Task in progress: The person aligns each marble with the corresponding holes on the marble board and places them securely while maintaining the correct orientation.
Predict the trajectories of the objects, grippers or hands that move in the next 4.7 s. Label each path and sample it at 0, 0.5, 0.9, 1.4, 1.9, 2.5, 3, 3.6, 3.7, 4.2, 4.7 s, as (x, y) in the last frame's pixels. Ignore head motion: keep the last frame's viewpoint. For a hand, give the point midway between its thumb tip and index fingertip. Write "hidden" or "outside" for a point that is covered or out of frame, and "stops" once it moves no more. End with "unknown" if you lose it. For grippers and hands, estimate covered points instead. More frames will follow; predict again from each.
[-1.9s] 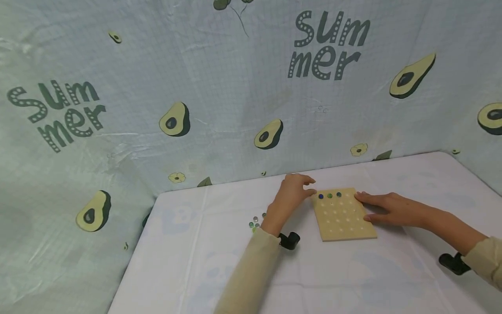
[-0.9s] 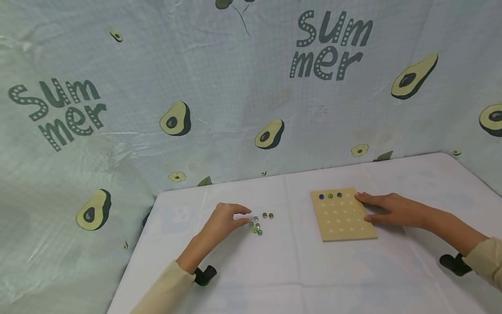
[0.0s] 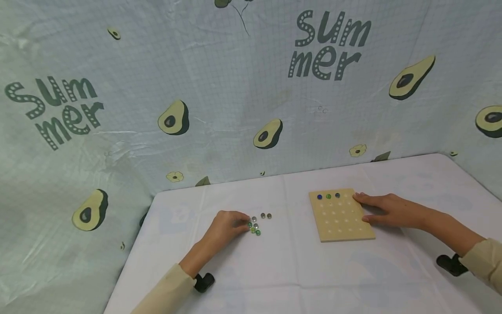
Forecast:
green glass marble: (249, 225) (250, 225) (249, 222) (250, 215) (251, 214) (259, 213) (266, 210) (278, 208) (281, 207) (299, 201) (317, 199)
left hand: (247, 225) (248, 225) (247, 224) (247, 217) (249, 214) (257, 214) (264, 211) (276, 208) (278, 207) (296, 202) (314, 199)

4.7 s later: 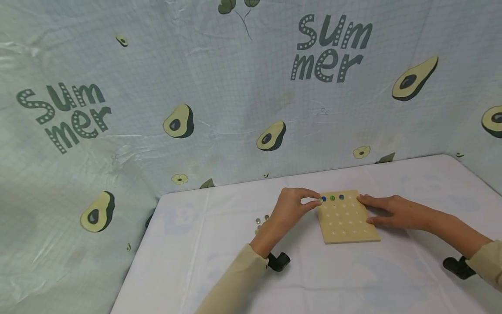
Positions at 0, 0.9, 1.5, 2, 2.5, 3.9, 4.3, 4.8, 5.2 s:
green glass marble: (321, 201) (342, 192) (348, 193) (350, 195) stops
clear glass marble: (258, 221) (258, 221) (258, 221) (258, 221) (258, 221) (258, 220) (258, 220) (252, 215) (253, 212)
left hand: (318, 200) (339, 192) (347, 193) (348, 195) (342, 193) (255, 220) (255, 221) (249, 216) (250, 213)

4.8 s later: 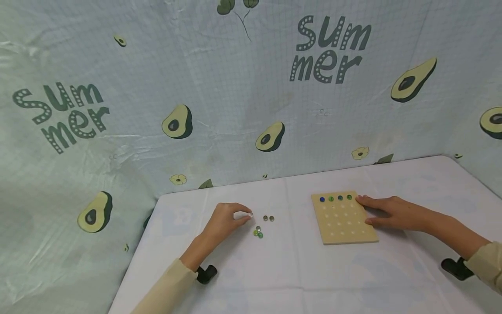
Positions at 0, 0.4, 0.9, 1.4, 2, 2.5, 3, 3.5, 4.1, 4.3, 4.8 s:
clear glass marble: (251, 215) (251, 213) (259, 212) (270, 213) (282, 212) (295, 207) (304, 206) (314, 204) (318, 207) (319, 203) (322, 207)
left hand: (248, 216) (249, 213) (256, 213) (268, 214) (280, 213) (291, 209) (301, 206) (311, 205) (314, 207) (316, 204) (320, 207)

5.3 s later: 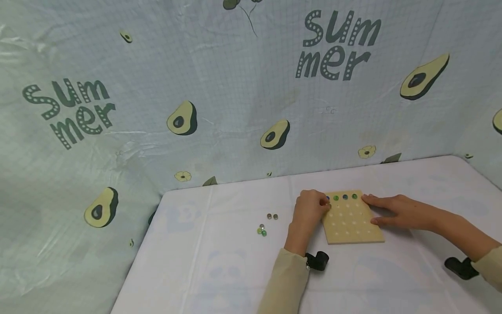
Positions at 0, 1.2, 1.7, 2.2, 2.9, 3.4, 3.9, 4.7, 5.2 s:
yellow-green glass marble: (260, 231) (260, 231) (261, 230) (260, 231) (259, 226) (263, 221) (272, 218) (301, 212) (313, 209)
left hand: (326, 205) (256, 229) (258, 234) (257, 234) (256, 227) (261, 223) (269, 220) (298, 213) (311, 210)

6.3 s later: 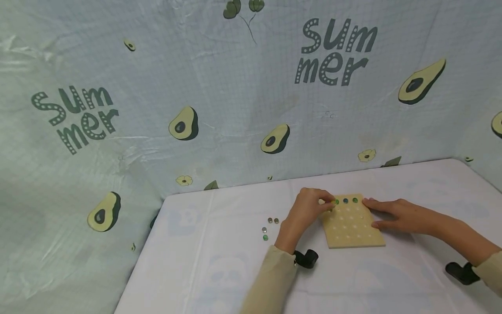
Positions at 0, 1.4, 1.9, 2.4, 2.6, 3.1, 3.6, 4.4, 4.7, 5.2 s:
left hand: (332, 204) (336, 205) (337, 209) (330, 205) (318, 203) (279, 211) (262, 228) (263, 230) (261, 230) (260, 224)

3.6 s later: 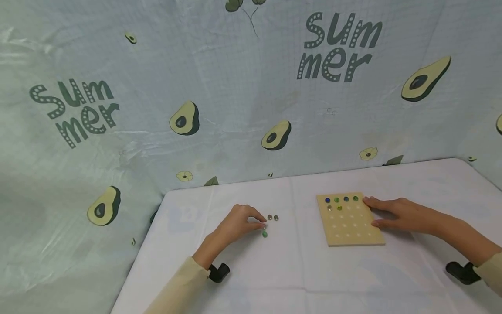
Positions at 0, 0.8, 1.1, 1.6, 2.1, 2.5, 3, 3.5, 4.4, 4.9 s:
clear glass marble: (264, 226) (264, 226) (265, 226) (262, 221) (271, 214) (279, 212) (291, 210) (304, 207) (326, 201) (333, 199)
left hand: (262, 225) (262, 227) (261, 227) (260, 221) (267, 215) (276, 213) (288, 210) (301, 208) (322, 201) (330, 199)

